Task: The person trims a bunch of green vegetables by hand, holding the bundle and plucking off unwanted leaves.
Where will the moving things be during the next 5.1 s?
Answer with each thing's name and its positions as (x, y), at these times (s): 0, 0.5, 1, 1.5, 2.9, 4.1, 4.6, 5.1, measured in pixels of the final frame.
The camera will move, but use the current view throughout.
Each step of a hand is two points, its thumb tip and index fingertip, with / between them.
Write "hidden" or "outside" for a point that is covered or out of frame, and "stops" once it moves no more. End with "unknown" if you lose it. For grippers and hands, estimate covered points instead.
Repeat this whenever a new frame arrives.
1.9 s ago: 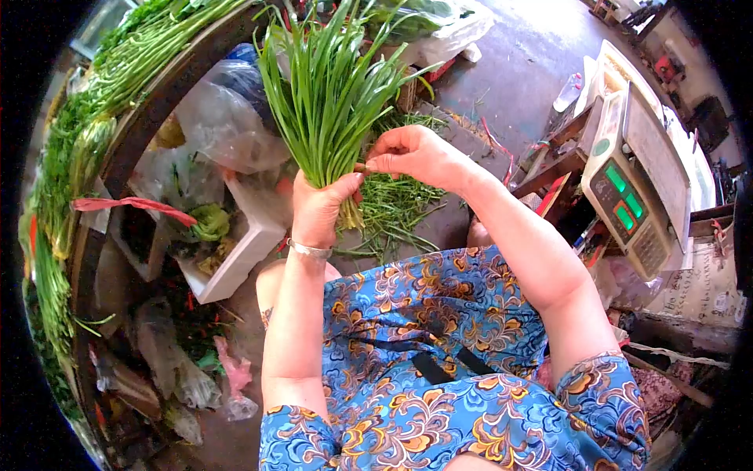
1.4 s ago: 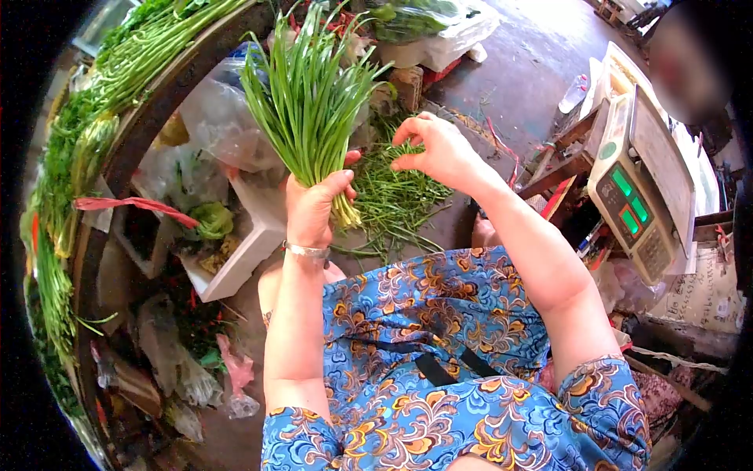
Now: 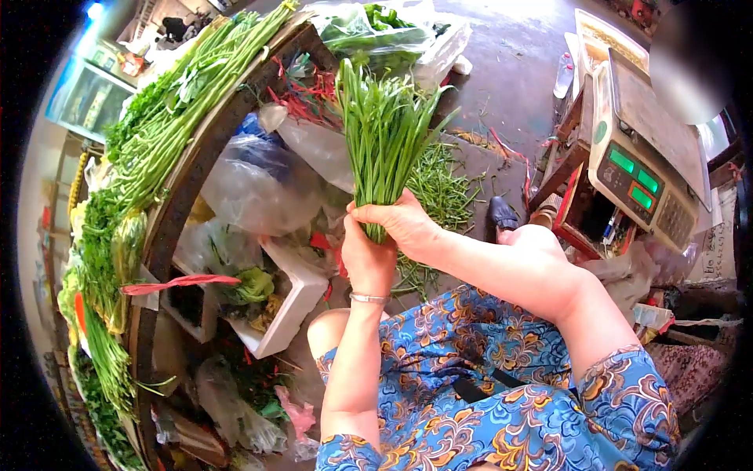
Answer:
bunch of green garlic chives: (381, 147) (367, 153) (355, 161) (341, 168) (343, 204) (332, 208) (348, 204) (352, 204)
left hand: (387, 226)/(358, 203) (407, 260)/(379, 210) (404, 258)/(393, 240) (377, 250)/(381, 235) (367, 266)/(365, 262) (360, 267)/(358, 262) (377, 270)/(375, 257) (377, 269)/(377, 261)
right hand: (355, 214)/(355, 196) (357, 229)/(347, 208) (356, 238)/(346, 223) (358, 228)/(346, 223) (408, 182)/(403, 176) (436, 147)/(433, 138) (379, 196)/(371, 183) (383, 195)/(382, 187)

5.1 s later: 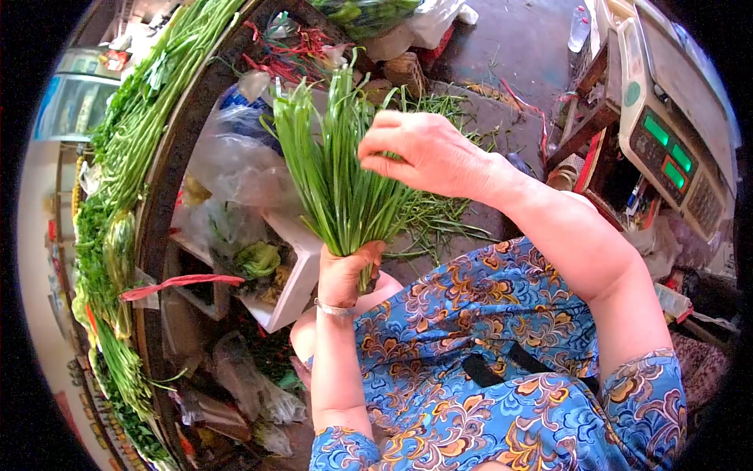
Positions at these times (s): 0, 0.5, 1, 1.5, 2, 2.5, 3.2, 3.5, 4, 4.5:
bunch of green garlic chives: (342, 174) (356, 173) (359, 173) (353, 169) (336, 173) (341, 170) stops
left hand: (375, 248)/(375, 239) (379, 249)/(383, 239) (385, 240)/(379, 236) (384, 236)/(377, 231) (366, 234)/(359, 227) (369, 235)/(362, 228) (378, 238)/(370, 236) (377, 235)/(369, 232) (377, 236)/(369, 232) (379, 236)/(374, 236)
right hand: (372, 166)/(372, 156) (380, 146)/(376, 140) (379, 120)/(383, 115) (374, 177)/(385, 170) (409, 126)/(413, 119) (390, 144)/(394, 133) (371, 168)/(376, 161) (367, 182)/(371, 171) (367, 183)/(365, 177) (360, 168)/(364, 176)

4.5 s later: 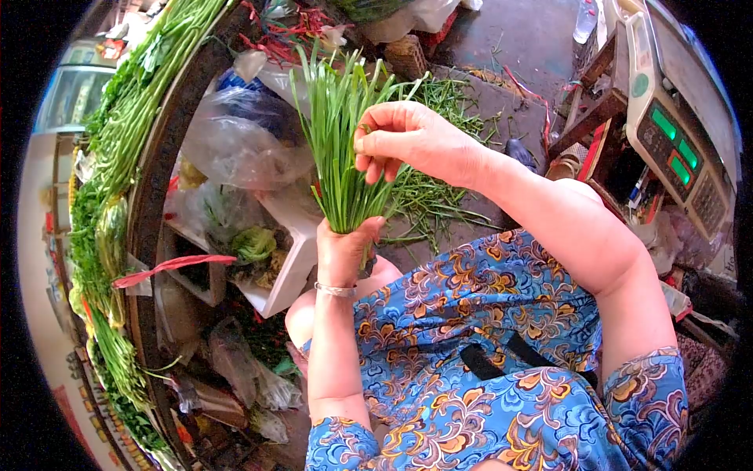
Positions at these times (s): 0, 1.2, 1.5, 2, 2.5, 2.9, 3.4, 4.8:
right hand: (359, 145)/(363, 153) (387, 100)/(367, 64) (390, 110)/(389, 99) (407, 88)/(406, 81) (438, 48)/(441, 45) (406, 100)/(393, 85) (398, 145)/(392, 134) (389, 170)/(386, 161)

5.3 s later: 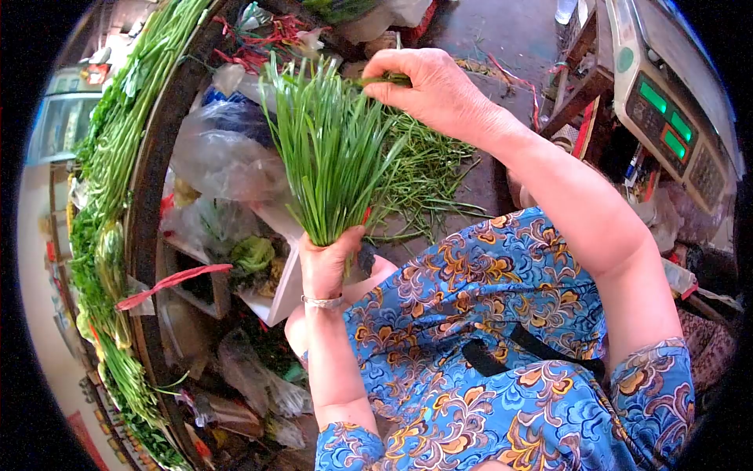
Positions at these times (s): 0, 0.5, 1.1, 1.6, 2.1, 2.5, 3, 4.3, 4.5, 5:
bunch of green garlic chives: (327, 158) (339, 156) (307, 162) (314, 161) (314, 163) (306, 163) (318, 160) (340, 158) (330, 162) (336, 166)
left hand: (360, 230)/(353, 219) (364, 229)/(359, 222) (341, 233)/(334, 221) (345, 239)/(340, 224) (345, 245)/(343, 229) (342, 239)/(337, 225) (352, 238)/(347, 226) (366, 243)/(360, 232) (359, 251)/(354, 236) (365, 256)/(358, 231)
right hand: (374, 91)/(372, 77) (382, 111)/(381, 104) (409, 58)/(418, 52) (378, 95)/(369, 91) (376, 107)/(373, 98) (383, 122)/(369, 106) (380, 119)/(383, 114) (397, 67)/(404, 68) (406, 31)/(411, 38) (376, 125)/(366, 108)

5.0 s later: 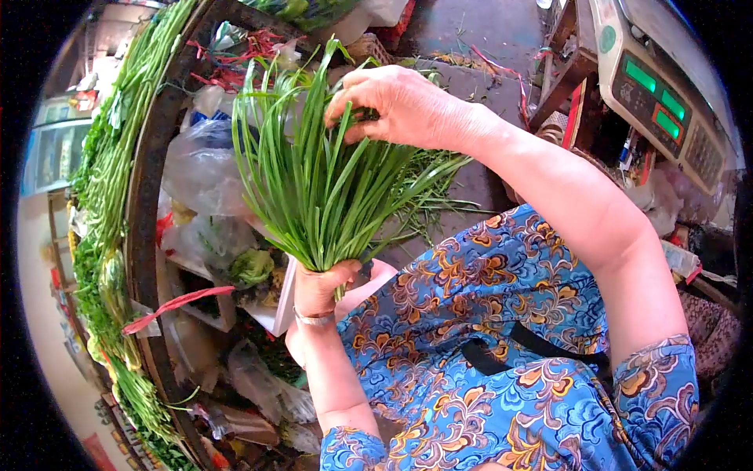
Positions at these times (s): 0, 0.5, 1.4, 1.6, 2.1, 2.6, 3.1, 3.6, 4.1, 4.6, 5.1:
bunch of green garlic chives: (318, 179) (302, 178) (304, 180) (300, 178) (302, 181) stops
left hand: (353, 266)/(345, 241) (338, 255)/(336, 239) (341, 259)/(338, 245) (342, 258)/(339, 246) (336, 264)/(334, 247) (346, 269)/(335, 248) stops
right hand: (349, 137)/(337, 120) (356, 140)/(353, 131) (358, 136)/(344, 130) (349, 130)/(349, 122) (395, 81)/(380, 60) (365, 82)/(359, 75) (362, 104)/(356, 90) (386, 52)/(379, 46) (380, 108)/(381, 94) (379, 92)/(377, 85) (367, 96)/(357, 79)

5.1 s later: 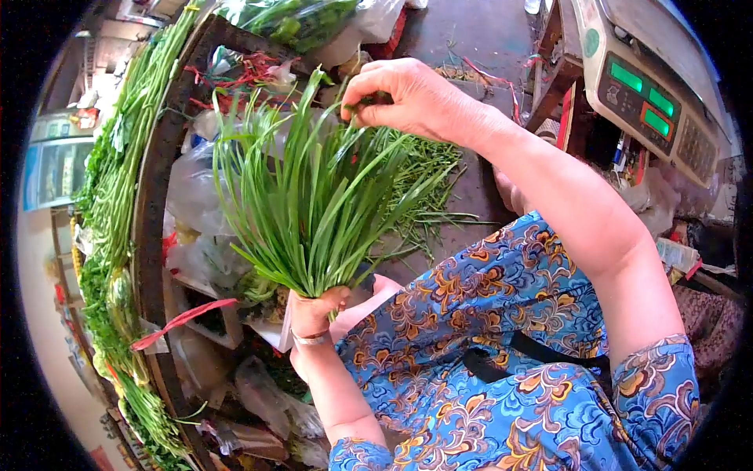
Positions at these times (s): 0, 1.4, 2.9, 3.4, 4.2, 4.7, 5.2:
bunch of green garlic chives: (307, 203) (302, 201) (311, 200) (317, 200) (302, 201) (293, 200) (291, 200)
left hand: (347, 290)/(335, 271) (338, 282)/(331, 260) (344, 289)/(339, 263) (353, 282)/(345, 260) (338, 281)/(335, 259) (327, 285)/(324, 261) (326, 286)/(326, 269)
right hand: (357, 122)/(348, 105) (366, 130)/(362, 119) (363, 91)/(366, 83) (359, 162)/(340, 150) (367, 76)/(365, 66) (389, 75)/(390, 78) (394, 78)/(396, 71)

